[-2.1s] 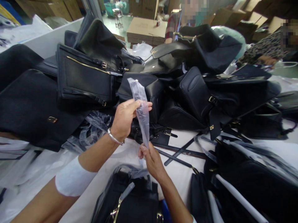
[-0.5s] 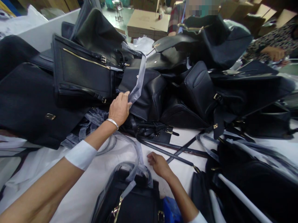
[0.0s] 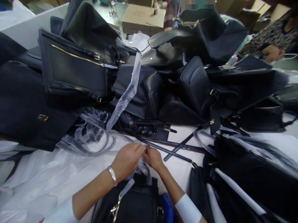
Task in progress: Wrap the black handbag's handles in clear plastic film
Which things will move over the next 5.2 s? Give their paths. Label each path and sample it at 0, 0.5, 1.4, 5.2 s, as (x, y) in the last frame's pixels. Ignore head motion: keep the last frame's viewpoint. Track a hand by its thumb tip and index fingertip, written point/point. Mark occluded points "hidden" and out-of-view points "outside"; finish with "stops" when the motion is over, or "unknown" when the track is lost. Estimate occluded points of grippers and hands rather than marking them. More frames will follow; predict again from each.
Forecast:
left hand: (139, 151)/(144, 150) (139, 168)/(144, 167) (133, 162)/(133, 163) unknown
right hand: (145, 154)/(145, 154) (152, 154)/(153, 156) (142, 168)/(138, 163) unknown

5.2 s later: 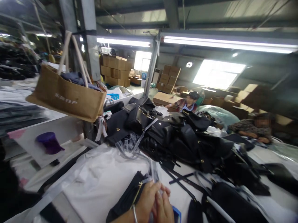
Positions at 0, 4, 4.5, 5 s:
black handbag with gold zipper: (135, 199) (139, 197) (138, 196) (134, 188)
white wrapping paper piece: hidden (108, 185) (115, 179) (120, 177)
left hand: (161, 180)/(164, 188) (114, 183)/(114, 184) (119, 177)/(120, 178) (122, 176)/(126, 176)

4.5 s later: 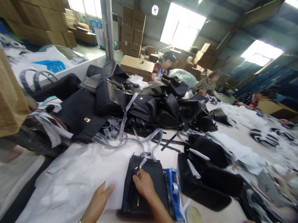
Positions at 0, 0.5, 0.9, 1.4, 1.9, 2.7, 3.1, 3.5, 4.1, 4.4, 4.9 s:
black handbag with gold zipper: (145, 188) (142, 192) (145, 198) (147, 208) (149, 207) (150, 201) (150, 203) (152, 200) (152, 199) stops
white wrapping paper piece: (111, 187) (118, 183) (123, 185) (130, 180) (138, 186) (138, 186) (139, 184) (139, 184) (141, 184) stops
left hand: (116, 182)/(117, 181) (120, 182)/(124, 176) (124, 183)/(128, 177) (132, 182)/(136, 174) (139, 186)/(143, 174) (140, 189)/(145, 180) (142, 180)/(143, 172) (142, 180)/(144, 173) (144, 182)/(146, 175) stops
right hand: (135, 176)/(137, 178) (135, 179)/(134, 166) (140, 179)/(136, 171) (138, 180)/(138, 182) (144, 174)/(142, 175) (144, 172)/(143, 170) (152, 168)/(146, 164) (149, 180)/(142, 169) (152, 184)/(144, 172) stops

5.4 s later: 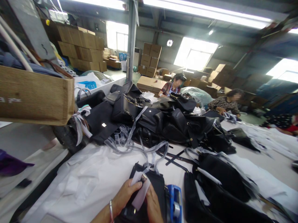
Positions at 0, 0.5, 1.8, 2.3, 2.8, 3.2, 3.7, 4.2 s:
black handbag with gold zipper: (144, 199) (144, 199) (163, 176) (158, 187) (152, 197) (148, 205) (146, 199) (152, 202)
white wrapping paper piece: (140, 188) (138, 186) hidden hidden hidden (144, 187) (147, 184) (154, 186)
right hand: (149, 189)/(145, 180) (145, 182)/(140, 175) (221, 195)/(207, 189) unknown

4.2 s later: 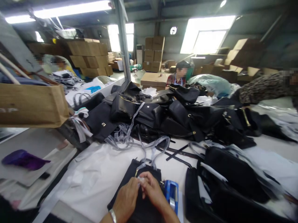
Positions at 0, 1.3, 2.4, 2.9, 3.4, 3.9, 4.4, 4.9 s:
white wrapping paper piece: (141, 181) (131, 190) hidden (128, 187) (126, 189) (128, 189) stops
left hand: (137, 188)/(141, 188) (138, 184)/(138, 179) unknown
right hand: (141, 180)/(140, 178) outside unknown

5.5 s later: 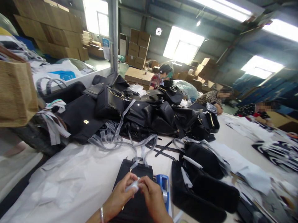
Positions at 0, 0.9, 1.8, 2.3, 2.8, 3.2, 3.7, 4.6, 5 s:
white wrapping paper piece: (133, 186) (123, 188) (129, 193) (127, 186) (127, 187) stops
left hand: (138, 187)/(138, 182) (129, 179)/(131, 175) (132, 184)/(135, 189) (128, 181)/(132, 186) (134, 188)/(134, 185) (133, 187)/(131, 185) (133, 187)/(130, 185) (129, 184)/(127, 193) (130, 187)/(129, 190)
right hand: (142, 185)/(139, 187) (136, 177)/(133, 174) (135, 171)/(138, 178) (130, 185)/(129, 181) (127, 194)/(131, 179) (179, 217)/(176, 217) outside unknown

